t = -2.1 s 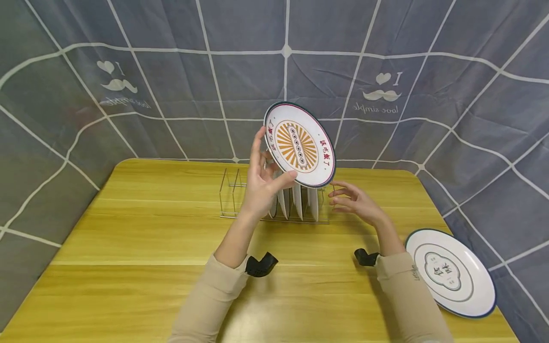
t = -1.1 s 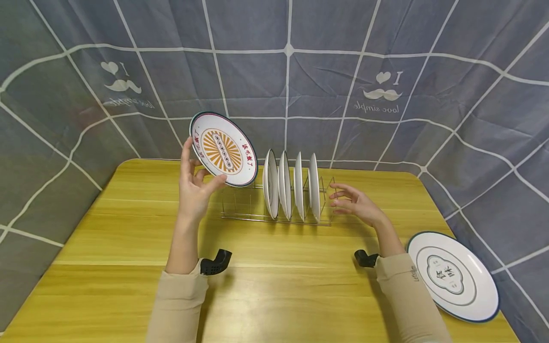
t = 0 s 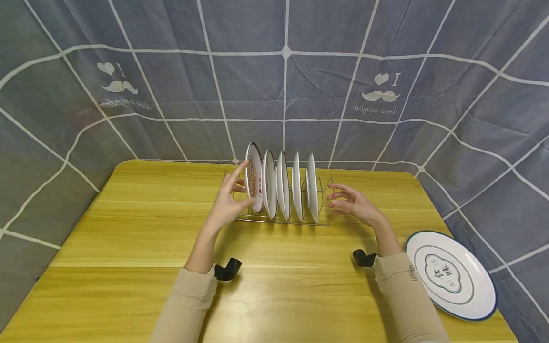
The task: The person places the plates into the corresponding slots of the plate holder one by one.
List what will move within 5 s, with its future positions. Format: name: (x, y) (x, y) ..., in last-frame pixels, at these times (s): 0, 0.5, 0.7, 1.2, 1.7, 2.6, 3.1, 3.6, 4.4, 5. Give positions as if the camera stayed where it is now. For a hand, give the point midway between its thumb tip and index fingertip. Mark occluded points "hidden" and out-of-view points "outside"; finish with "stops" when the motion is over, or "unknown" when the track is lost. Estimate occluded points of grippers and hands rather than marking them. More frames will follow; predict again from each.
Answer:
large white plate with blue rim: (449, 274) (449, 274) (449, 274) (449, 274) (449, 274) (449, 274) (449, 274) (438, 267) (415, 253) (393, 230)
left hand: (249, 181) (250, 186) (249, 188) (248, 185) (286, 207) (371, 240) (379, 245) (384, 249) (376, 244) (357, 223)
right hand: (328, 194) (328, 194) (328, 194) (333, 191) (401, 197) (500, 266) (505, 272) unknown

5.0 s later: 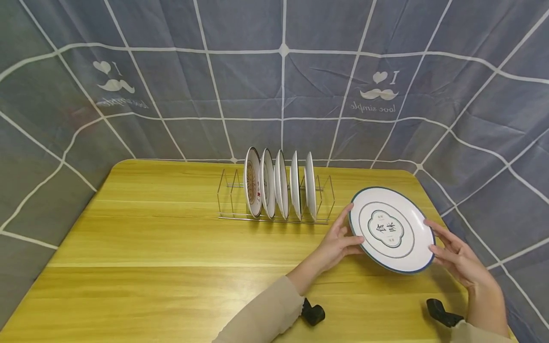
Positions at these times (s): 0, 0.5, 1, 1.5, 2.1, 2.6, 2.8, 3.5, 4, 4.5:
large white plate with blue rim: (391, 230) (368, 208) (323, 184) (260, 153) (191, 144) (204, 156) (220, 160) (236, 176) stops
left hand: (356, 221) (333, 203) (285, 184) (220, 161) (155, 157) (187, 169) (209, 174) (231, 188) (230, 191) (229, 196)
right hand: (426, 234) (401, 211) (364, 188) (332, 192) (327, 192) stops

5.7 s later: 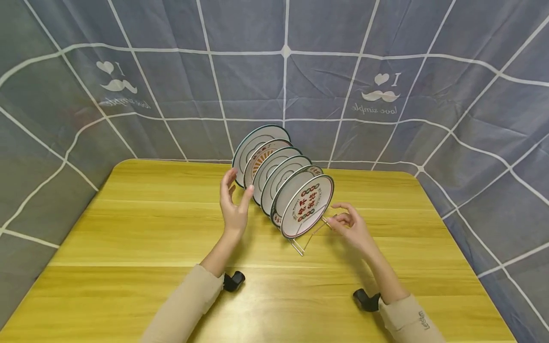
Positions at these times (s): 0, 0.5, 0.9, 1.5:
small plate with orange sunburst pattern: (264, 161) (265, 161) (265, 161) (277, 153)
large white plate with blue rim: (256, 148) (256, 148) (256, 148) (273, 139)
left hand: (239, 178) (296, 228) (308, 233) (292, 234)
right hand: (325, 216) (325, 210) (324, 213) (316, 228)

